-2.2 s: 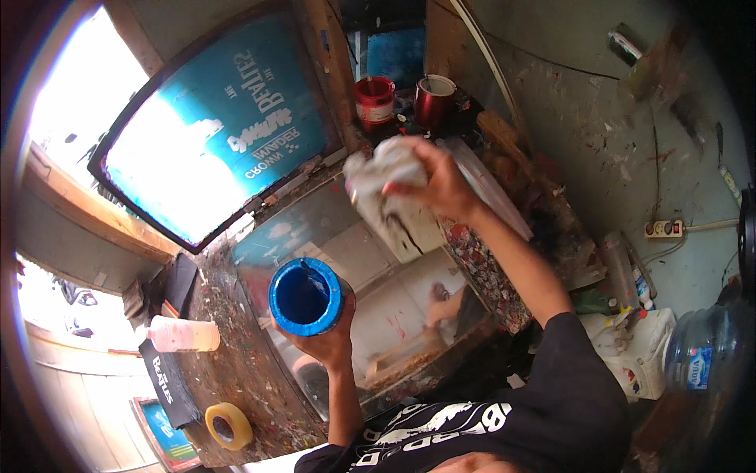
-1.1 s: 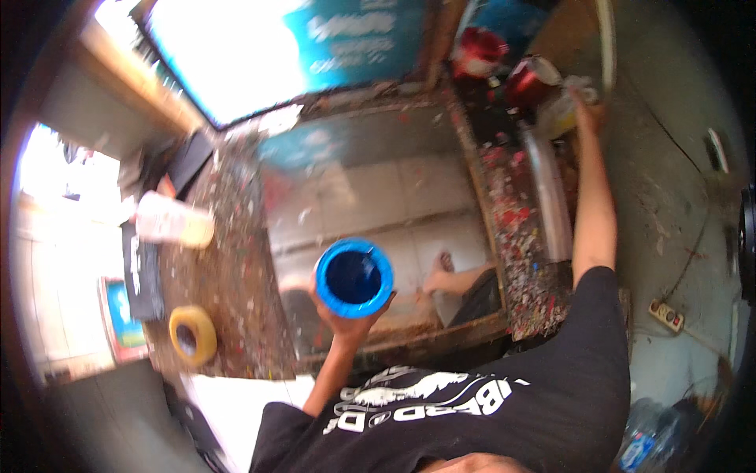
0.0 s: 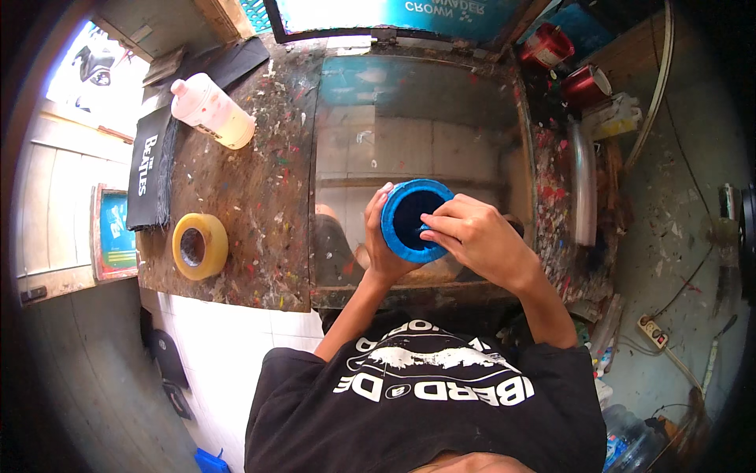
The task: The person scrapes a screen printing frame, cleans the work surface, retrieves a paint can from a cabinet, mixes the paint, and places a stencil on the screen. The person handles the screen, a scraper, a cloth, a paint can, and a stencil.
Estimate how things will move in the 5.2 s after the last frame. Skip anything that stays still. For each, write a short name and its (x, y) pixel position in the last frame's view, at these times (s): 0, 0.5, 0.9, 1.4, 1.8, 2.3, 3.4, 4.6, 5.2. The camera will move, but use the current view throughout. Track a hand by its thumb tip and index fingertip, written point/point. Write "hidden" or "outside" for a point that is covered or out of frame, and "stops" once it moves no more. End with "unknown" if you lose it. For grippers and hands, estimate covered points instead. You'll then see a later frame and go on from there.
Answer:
blue paint can: (417, 220) (398, 229) (389, 230) (389, 228) (395, 224) (400, 221) hidden hidden (407, 218)
paint-covered stirring spoon: (423, 227) (396, 241) hidden hidden hidden hidden hidden hidden hidden
left hand: (440, 238)/(381, 198) (424, 243)/(359, 211) (416, 241)/(350, 212) (416, 239)/(349, 212) (414, 234)/(355, 209) (415, 231)/(364, 208) unknown
right hand: (427, 239)/(426, 222) (404, 255)/(402, 240) (398, 260)/(397, 247) (411, 251)/(409, 233) (410, 255)/(413, 239) (405, 248)/(411, 237) (415, 232)/(416, 223) (421, 228)/(424, 214) (418, 228)/(422, 216)

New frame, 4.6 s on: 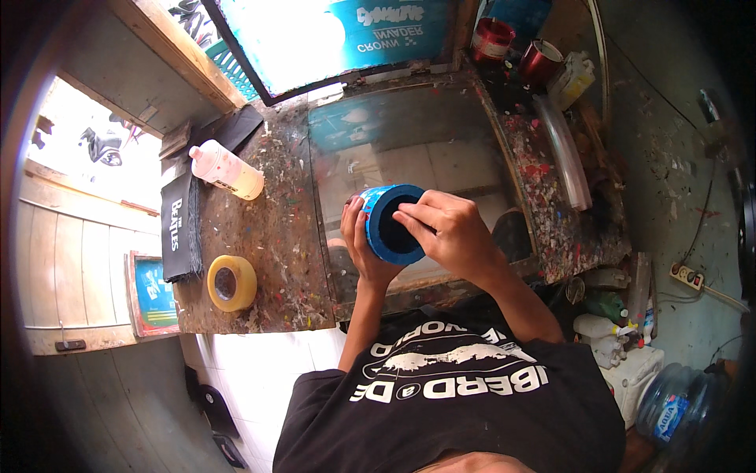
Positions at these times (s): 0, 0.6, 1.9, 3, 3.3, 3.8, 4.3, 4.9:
right hand: (402, 221)/(402, 210) (401, 223)/(403, 213) (409, 218)/(412, 210) (411, 217)/(412, 209) (416, 213)/(417, 206) (418, 211)/(420, 203) (418, 211)/(424, 211) (412, 218)/(417, 218)

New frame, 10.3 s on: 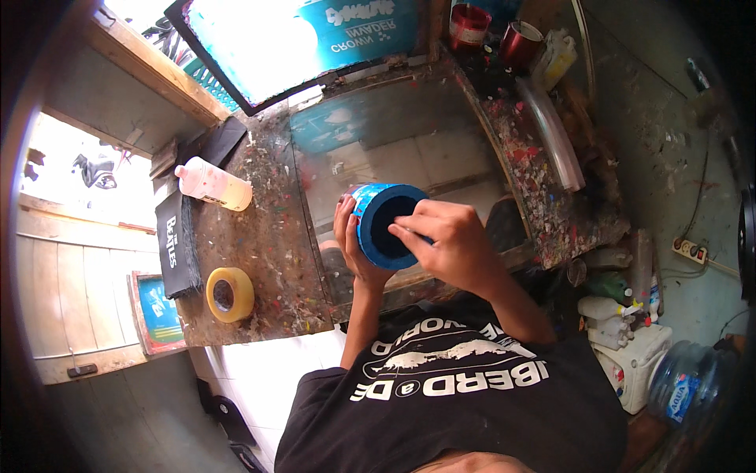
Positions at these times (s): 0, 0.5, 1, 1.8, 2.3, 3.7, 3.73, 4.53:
blue paint can: (387, 222) (384, 225) (383, 224) (382, 223) (385, 220) (391, 225) (391, 225) (462, 135)
paint-covered stirring spoon: hidden (390, 229) (402, 215) hidden hidden hidden hidden (478, 124)
right hand: (397, 232)/(399, 228) (397, 229)/(398, 215) (426, 234)/(430, 207) (398, 227)/(400, 216) (398, 228)/(399, 215) (400, 231)/(403, 223) (402, 229)/(406, 219) (449, 166)/(490, 78)

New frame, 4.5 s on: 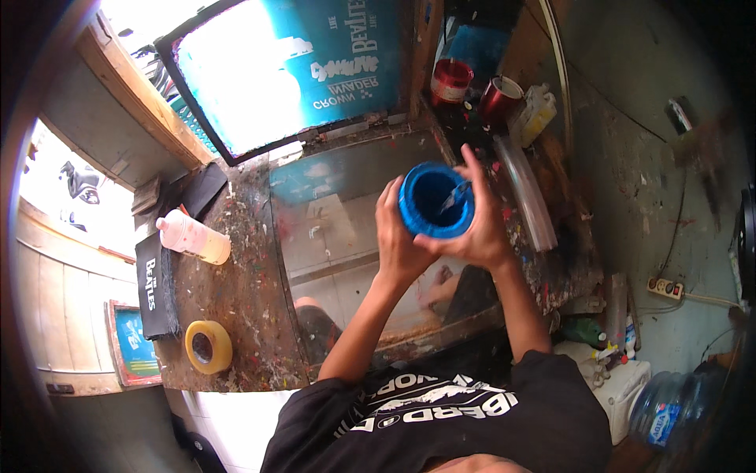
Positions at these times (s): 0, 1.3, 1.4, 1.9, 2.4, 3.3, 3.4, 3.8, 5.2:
blue paint can: (437, 203) (474, 108) stops
translucent pinkish plastic bottle: (194, 238) (185, 244) (185, 239) (174, 172) stops
yellowish tape roll: (208, 346) (206, 342) (206, 338) (209, 336) (170, 234) (176, 214) stops
small wooden squeegee: hidden (173, 230) (173, 230) (173, 230) (173, 230) (173, 230) (220, 343) (171, 201) (162, 210)
stack of black Beatles-print fabric: (156, 286) (156, 286) (156, 286) (156, 286) (156, 286) (156, 286) (156, 286) (156, 286) (179, 318)
left hand: (449, 228)/(399, 176) (244, 339)/(225, 337) (245, 337)/(226, 335) (248, 339)/(227, 333) (203, 241)/(185, 230) (242, 336)/(203, 348) (241, 338)/(204, 346) (178, 208)/(155, 211) (179, 350)/(187, 344)
right hand: (422, 243)/(467, 150) (191, 257)/(183, 200) (184, 243)/(181, 193) (170, 170)/(175, 132) (178, 165)/(190, 123) (398, 215)/(395, 216) (392, 218)/(386, 220) (426, 220)/(420, 222) (457, 245)/(447, 243)

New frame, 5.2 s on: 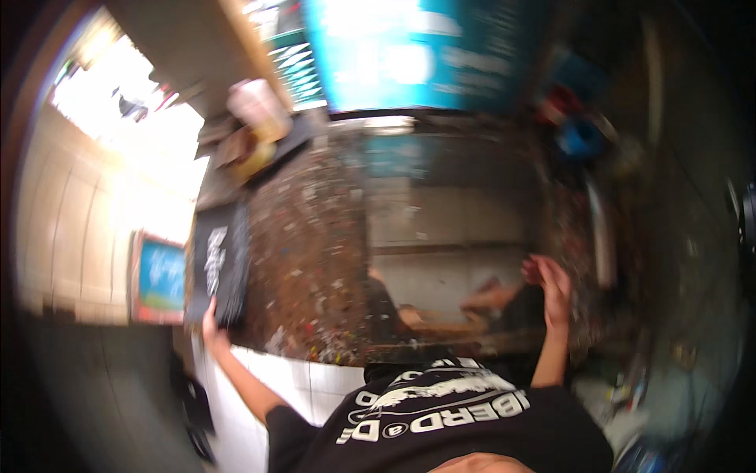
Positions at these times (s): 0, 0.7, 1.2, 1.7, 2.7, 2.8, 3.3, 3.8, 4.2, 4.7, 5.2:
blue paint can: (580, 138) (580, 138) (580, 138) (580, 138) (580, 138) (580, 138) (580, 137) (594, 168) (524, 315) (493, 337) (499, 298)
paint-covered stirring spoon: hidden hidden hidden hidden hidden hidden hidden (613, 162) (523, 305) (513, 304) (503, 303)
stack of black Beatles-print fabric: (220, 263) (244, 280) stops
blue Beatles screen printing frame: (419, 53) (408, 48) (419, 64) (436, 92) (437, 217) stops
curled clear plastic sheet: (601, 231) (597, 229) (594, 229) (487, 230) hidden hidden hidden hidden hidden hidden hidden
left hand: (212, 296)/(221, 292) (236, 279)/(218, 299) (621, 266)/(607, 254) (515, 247)/(504, 222) (467, 335)/(466, 310) (470, 321)/(465, 288) (464, 317)/(459, 295) (509, 298)/(495, 262) (505, 329)/(471, 279) (478, 329)/(452, 311) (479, 299)/(463, 278)
right hand: (542, 261)/(531, 257) outside unknown

